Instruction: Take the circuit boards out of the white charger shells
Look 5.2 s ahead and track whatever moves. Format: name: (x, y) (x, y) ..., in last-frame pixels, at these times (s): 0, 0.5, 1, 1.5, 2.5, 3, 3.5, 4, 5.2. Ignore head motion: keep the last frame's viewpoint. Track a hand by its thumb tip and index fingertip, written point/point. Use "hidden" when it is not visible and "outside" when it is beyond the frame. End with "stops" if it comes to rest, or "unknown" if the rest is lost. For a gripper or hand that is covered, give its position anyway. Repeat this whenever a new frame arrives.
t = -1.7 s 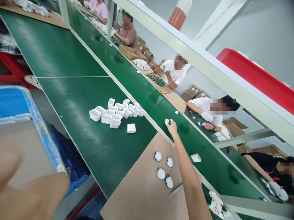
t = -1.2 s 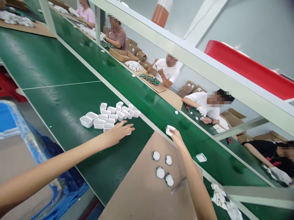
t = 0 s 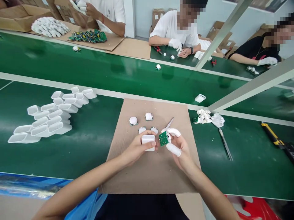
white charger shell: (148, 142) (155, 150) (151, 156) (152, 155) (154, 153) (152, 150) (153, 149) (154, 152) (150, 153)
green circuit board with white top: (164, 139) (162, 148) (157, 155) (156, 153) (156, 149) (154, 145) (156, 143) (161, 146) (158, 148)
left hand: (157, 144)/(152, 138) (154, 151)/(160, 135) (156, 153)/(162, 138) (154, 152)/(162, 138) (154, 151)/(160, 134) (153, 147)/(159, 131) (151, 144)/(159, 130) (155, 149)/(164, 137) (156, 150)/(162, 134)
right hand: (167, 145)/(167, 132) (161, 156)/(167, 144) (161, 159)/(163, 152) (160, 157)/(162, 150) (152, 160)/(156, 150) (173, 140)/(175, 140) (171, 134)/(169, 133) (165, 142)/(161, 140) (164, 144)/(162, 142)

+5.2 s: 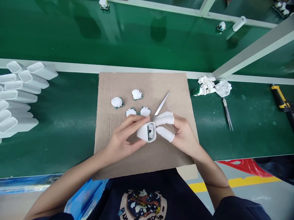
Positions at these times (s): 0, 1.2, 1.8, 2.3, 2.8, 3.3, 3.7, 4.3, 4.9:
white charger shell: (147, 132) (152, 121) (162, 81) (169, 56) (182, 60) stops
green circuit board with white top: (151, 132) (146, 136) hidden hidden hidden hidden hidden hidden hidden
white charger shell: (42, 70) (42, 70) (42, 70) (42, 70) (55, 69) (131, 109) (139, 115) (145, 121) (147, 125)
green circuit board with white top: (137, 94) (137, 94) (137, 94) (137, 94) (138, 92) (161, 105) (171, 103) (167, 107) (161, 126)
left hand: (147, 136)/(152, 118) (138, 152)/(157, 129) (117, 111)/(128, 102) (41, 80)/(33, 66) (45, 73)/(42, 70) (121, 96)/(131, 106) (134, 116)/(143, 106) (146, 128)/(147, 113) (146, 129)/(144, 119)
right hand: (157, 128)/(154, 128) (154, 143)/(145, 141) (140, 92)/(144, 83) (149, 62)/(152, 55) (131, 97)/(135, 95) (167, 105)/(156, 94) (178, 102)/(168, 95) (174, 108)/(167, 99) (165, 138)/(165, 114)

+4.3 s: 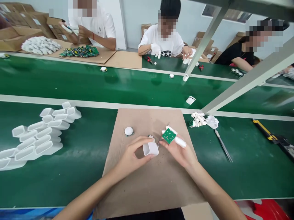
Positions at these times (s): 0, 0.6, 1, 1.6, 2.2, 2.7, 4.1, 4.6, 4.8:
white charger shell: (151, 149) (152, 152) (151, 150) (153, 156) (153, 157) (152, 155) (155, 151) (155, 154) (154, 154)
green circuit board with white top: (169, 136) (165, 150) (165, 143) (157, 156) (155, 155) (156, 152) stops
left hand: (153, 154)/(154, 140) (153, 155)/(152, 145) (155, 157)/(155, 141) (154, 158)/(155, 146) (154, 159)/(156, 146) (151, 158)/(154, 145) (155, 155)/(158, 141) (155, 155)/(158, 143) (155, 156)/(153, 145)
right hand: (174, 136)/(168, 129) (169, 160)/(168, 140) (169, 151)/(167, 134) (158, 165)/(159, 149) (156, 165)/(156, 149) (154, 161)/(155, 148) (155, 157)/(157, 139) (154, 159)/(155, 145) (154, 159)/(157, 144)

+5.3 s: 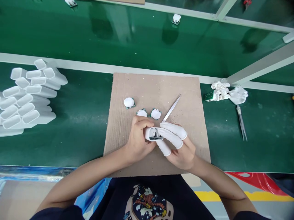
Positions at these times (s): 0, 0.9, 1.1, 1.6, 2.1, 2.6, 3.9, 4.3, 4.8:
white charger shell: (154, 134) (157, 133) (156, 134) (153, 131) (152, 132) (159, 134) (163, 139) stops
green circuit board with white top: (155, 134) (159, 135) (159, 136) (155, 131) (155, 132) (163, 135) (164, 140) stops
left hand: (158, 131)/(154, 126) (160, 132)/(157, 128) (161, 132)/(156, 128) (162, 131)/(153, 126) (161, 132)/(153, 126) (160, 136)/(162, 127) (160, 142)/(164, 128) (161, 141)/(167, 130) (161, 142)/(167, 129)
right hand: (160, 140)/(159, 131) (158, 137)/(157, 129) (158, 138)/(157, 130) (165, 136)/(170, 131) (167, 130)/(167, 132) (168, 131)/(164, 133) (170, 135)/(165, 137) (169, 134)/(167, 138) (169, 133)/(167, 138)

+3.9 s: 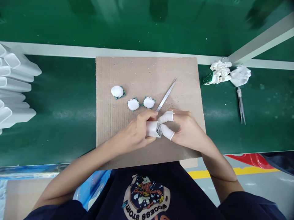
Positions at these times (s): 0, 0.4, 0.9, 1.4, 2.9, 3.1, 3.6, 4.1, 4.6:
white charger shell: (153, 129) (154, 128) (153, 128) (153, 132) (179, 19) stops
white charger shell: (17, 116) (17, 116) (17, 116) (17, 116) (17, 115) (71, 121) (124, 135) (136, 125) (153, 120)
green circuit board with white top: hidden (12, 10) (12, 10) (12, 10) (66, 18) (71, 19) (116, 99) hidden hidden
left hand: (154, 132)/(157, 117) (155, 131)/(160, 119) (155, 132)/(160, 118) (156, 133)/(162, 121) (5, 120)/(25, 118) (58, 126)/(69, 127) (122, 139)/(124, 126) (140, 127)/(139, 119) (155, 128)/(159, 106)
right hand: (164, 124)/(159, 127) (163, 124)/(162, 127) (163, 123)/(162, 128) (162, 124)/(163, 130) (56, 14)/(62, 7) (52, 14)/(58, 10) (141, 96)/(138, 83) (171, 126)/(165, 96) (177, 123)/(180, 95)

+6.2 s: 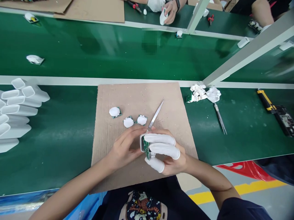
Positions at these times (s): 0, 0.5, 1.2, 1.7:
green circuit board with white top: (147, 147) (147, 145) (146, 141) (144, 141)
right hand: (148, 156)/(147, 149) (149, 153)/(148, 145) (144, 163)/(145, 141) (140, 159)/(140, 142)

